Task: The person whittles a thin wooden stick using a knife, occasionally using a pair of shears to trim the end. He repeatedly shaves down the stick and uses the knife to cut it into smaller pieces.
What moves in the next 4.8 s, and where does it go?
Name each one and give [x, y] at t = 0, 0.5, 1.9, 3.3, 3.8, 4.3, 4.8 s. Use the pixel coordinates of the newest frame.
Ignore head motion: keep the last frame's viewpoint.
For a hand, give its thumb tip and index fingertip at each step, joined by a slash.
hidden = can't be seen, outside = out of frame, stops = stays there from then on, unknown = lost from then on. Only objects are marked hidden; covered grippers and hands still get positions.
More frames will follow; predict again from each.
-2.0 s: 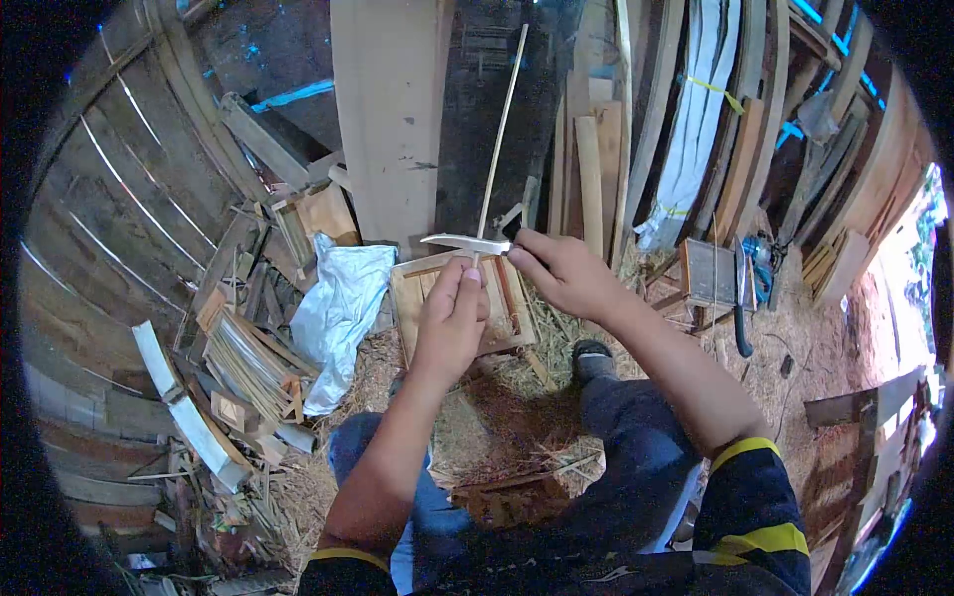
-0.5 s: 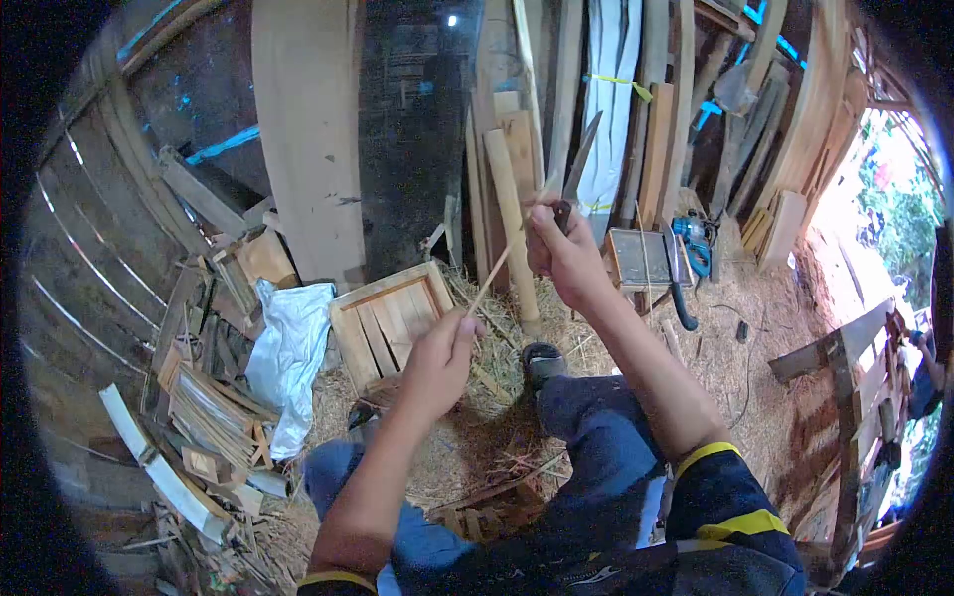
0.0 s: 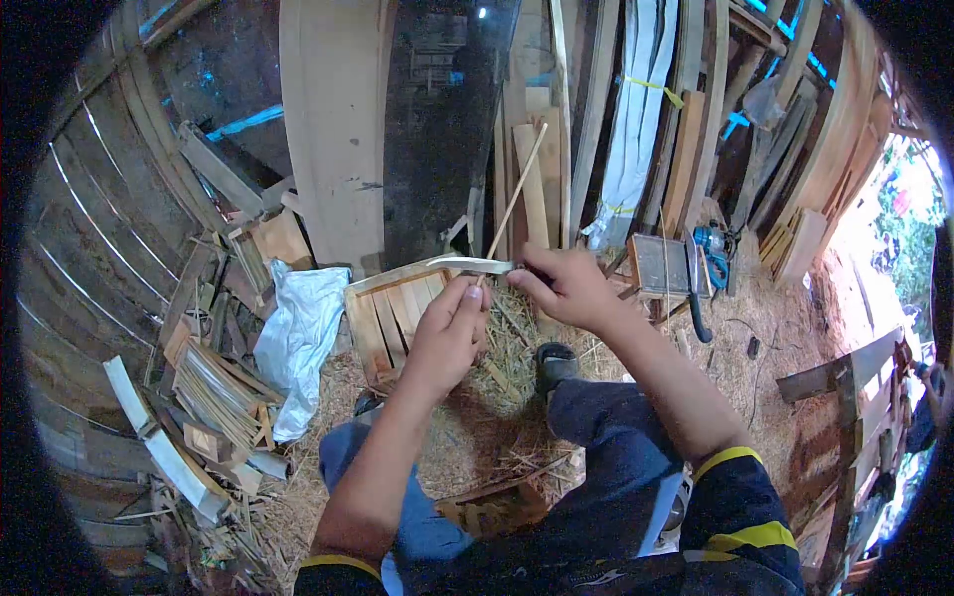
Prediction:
thin wooden stick: [498, 238] [500, 249] [470, 306] [390, 276] [480, 266] [476, 298] [436, 307]
knife with dark handle: [498, 268] [508, 261] [525, 220] [588, 199] [533, 212] [519, 229] [458, 253]
left hand: [475, 289]/[488, 308] [479, 303]/[488, 324] [467, 322]/[480, 352] [395, 286]/[404, 283] [468, 305]/[476, 298] [427, 281]/[432, 270] [408, 284]/[407, 275]
right hand: [513, 277]/[531, 271] [522, 268]/[545, 266] [537, 232]/[548, 235] [559, 206]/[566, 212] [504, 222]/[501, 229] [478, 267]/[481, 275] [446, 300]/[451, 295]

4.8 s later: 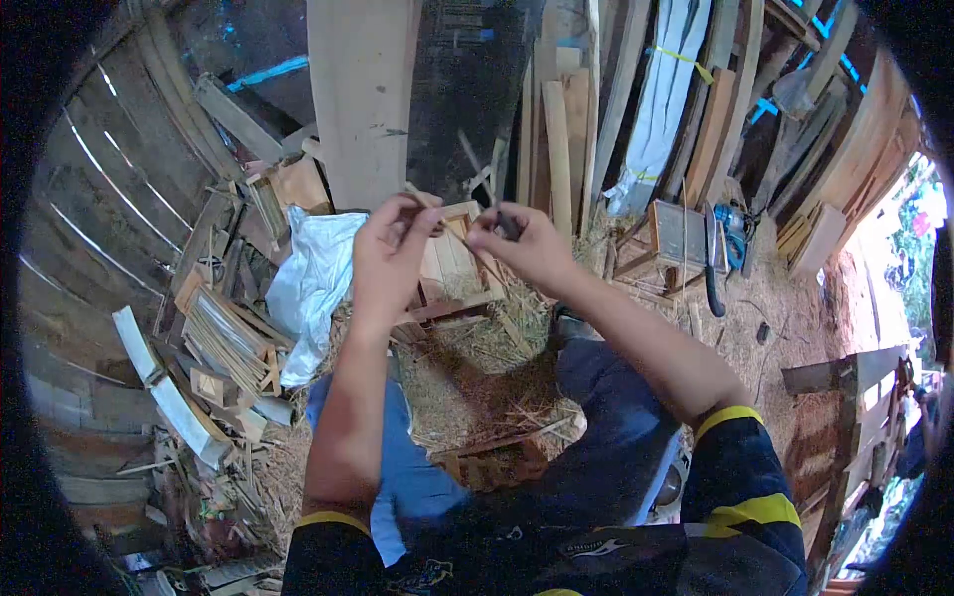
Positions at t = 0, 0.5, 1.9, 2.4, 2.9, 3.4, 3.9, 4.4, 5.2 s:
thin wooden stick: [461, 240] [454, 223] [456, 272] [448, 273] [447, 271] [447, 269] [445, 268] [441, 266] [426, 222]
knife with dark handle: [486, 189] [537, 170] [449, 302] [458, 307] [466, 310] [493, 308] [496, 312] [514, 322] [559, 204]
left hand: [434, 213]/[434, 205] [438, 201]/[438, 197] [403, 258]/[397, 246] [403, 263]/[399, 257] [401, 260]/[396, 252] [400, 250]/[395, 242] [397, 254]/[392, 242] [394, 243]/[384, 222] [374, 193]/[365, 186]
right hand: [471, 235]/[476, 231] [512, 193]/[519, 194] [450, 313]/[458, 316] [457, 316]/[463, 315] [464, 315]/[470, 317] [492, 317]/[500, 321] [504, 331]/[508, 326] [513, 319]/[520, 331] [531, 232]/[543, 234]

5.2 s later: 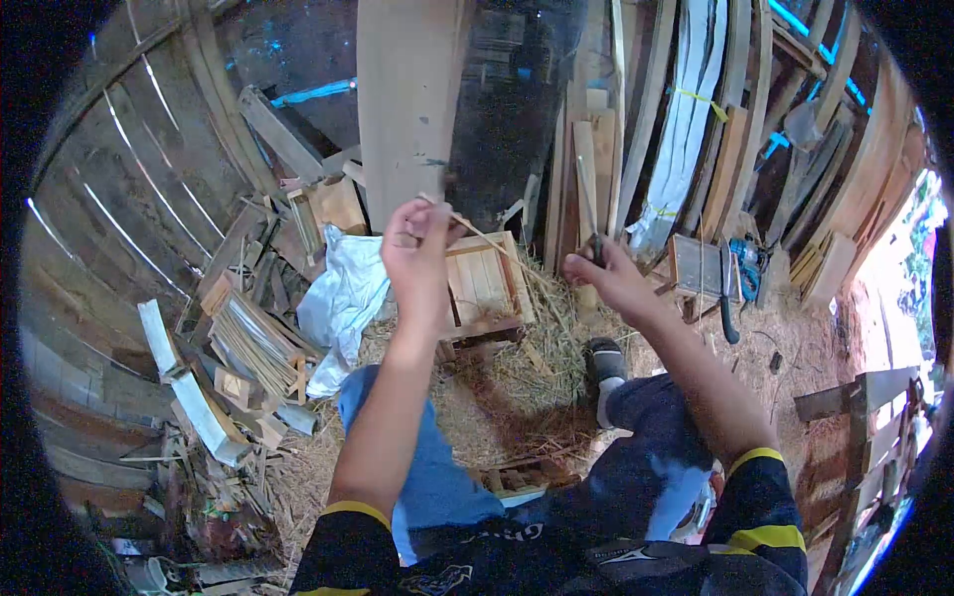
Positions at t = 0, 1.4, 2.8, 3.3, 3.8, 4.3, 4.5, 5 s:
thin wooden stick: [484, 238] [428, 206] [530, 226] [542, 237] [527, 252] [520, 215] [543, 209] [586, 217]
knife with dark handle: [593, 231] [551, 239] [563, 220] [562, 229] [656, 219] [599, 244] [617, 228] [652, 231]
left hand: [441, 210]/[433, 203] [443, 206]/[439, 198] [530, 235]/[540, 234] [539, 244]/[548, 259] [527, 237]/[539, 247] [509, 202]/[516, 199] [535, 201]/[542, 200] [565, 202]/[567, 198]
right hand: [570, 255]/[579, 257] [566, 262]/[578, 264] [583, 237]/[586, 229] [585, 240]/[593, 236] [656, 207]/[647, 225] [586, 265]/[599, 268] [603, 260]/[621, 261] [633, 257]/[655, 261]

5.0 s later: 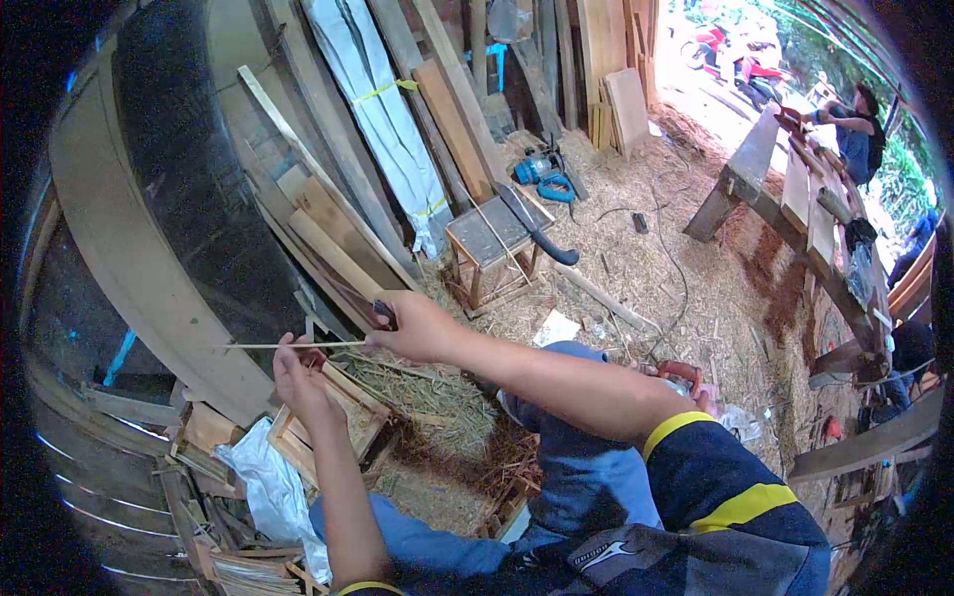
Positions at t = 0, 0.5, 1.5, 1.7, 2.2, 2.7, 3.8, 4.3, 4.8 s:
thin wooden stick: [306, 346] [299, 352] [295, 375] [295, 374] [312, 378] [324, 378] [302, 397] [290, 406] [283, 425]
knife with dark handle: [365, 301] [376, 294] [390, 311] [381, 326] [386, 336] [385, 339] [388, 382] [375, 383] [358, 431]
left hand: [284, 348]/[289, 335] [248, 361]/[248, 341] [271, 367]/[268, 359] [277, 370]/[274, 364] [297, 370]/[293, 365] [311, 372]/[270, 349] [285, 390]/[226, 375] [281, 398]/[228, 382] [257, 424]/[225, 413]
right hand: [368, 340]/[391, 321] [381, 344]/[393, 320] [385, 334]/[406, 326] [376, 353]/[388, 339] [377, 364]/[392, 353] [376, 363]/[391, 351] [376, 399]/[385, 404] [365, 406]/[375, 407] [353, 432]/[366, 443]

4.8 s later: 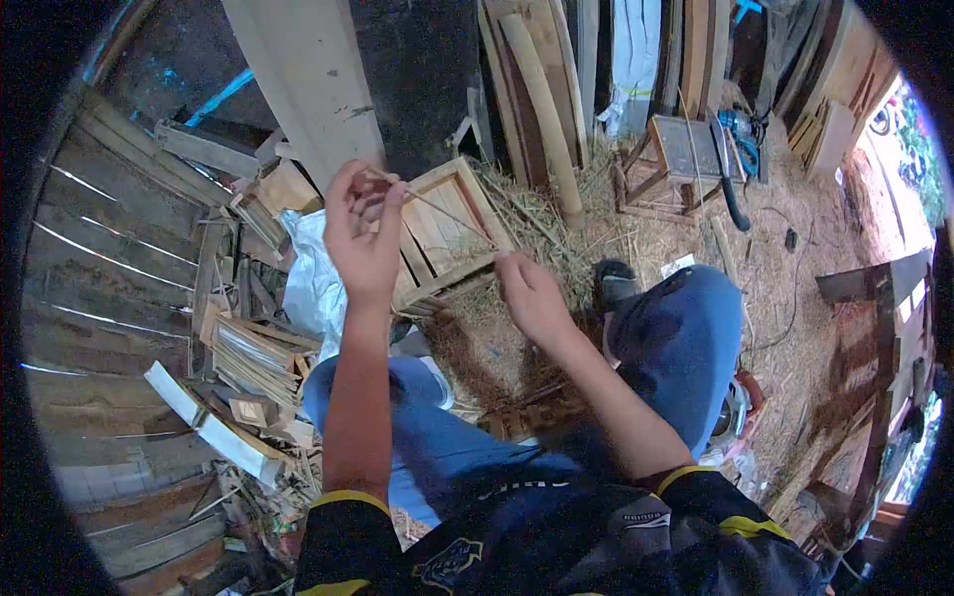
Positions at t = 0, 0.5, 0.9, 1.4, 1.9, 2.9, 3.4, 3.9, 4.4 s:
thin wooden stick: [432, 206] [441, 247] [444, 254] [448, 268] [448, 275] [433, 270] [431, 280] [421, 264] [417, 272]
knife with dark handle: [504, 256] [465, 290] [453, 295] [461, 292] [477, 288] [452, 293] [464, 293] [471, 288] [484, 282]
left hand: [397, 190]/[360, 159] [399, 253]/[352, 237] [396, 264]/[351, 253] [419, 276]/[402, 268] [418, 282]/[393, 271] [399, 280]/[353, 282] [399, 292]/[360, 275] [380, 278]/[337, 272] [368, 287]/[360, 282]
right hand: [502, 255]/[499, 273] [466, 284]/[473, 303] [459, 293]/[465, 311] [467, 291]/[472, 304] [483, 278]/[485, 295] [464, 291]/[471, 302] [478, 289]/[486, 299] [482, 282]/[490, 291] [494, 284]/[501, 290]

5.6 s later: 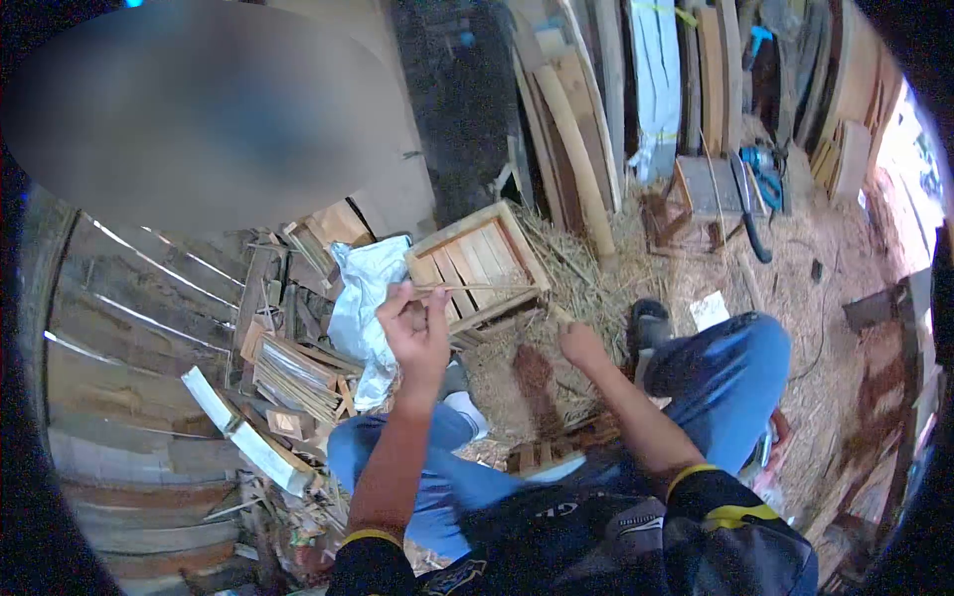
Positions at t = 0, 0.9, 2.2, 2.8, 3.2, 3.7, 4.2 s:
thin wooden stick: [474, 288] [425, 204] [548, 147] [520, 155] [524, 161] [484, 192] [500, 182]
knife with dark handle: [560, 316] [569, 146] [595, 106] [561, 113] [568, 110] [521, 169] [513, 203]
left hand: [442, 296]/[404, 285] [366, 262]/[344, 277] [517, 226]/[507, 200] [499, 222]/[501, 227] [500, 227]/[510, 236] [489, 229]/[499, 237] [490, 232]/[506, 246]
right hand: [559, 319]/[567, 334] [548, 161]/[558, 175] [552, 126]/[554, 127] [520, 141]/[519, 138] [534, 135]/[532, 140] [537, 176]/[545, 183] [526, 208]/[549, 202]

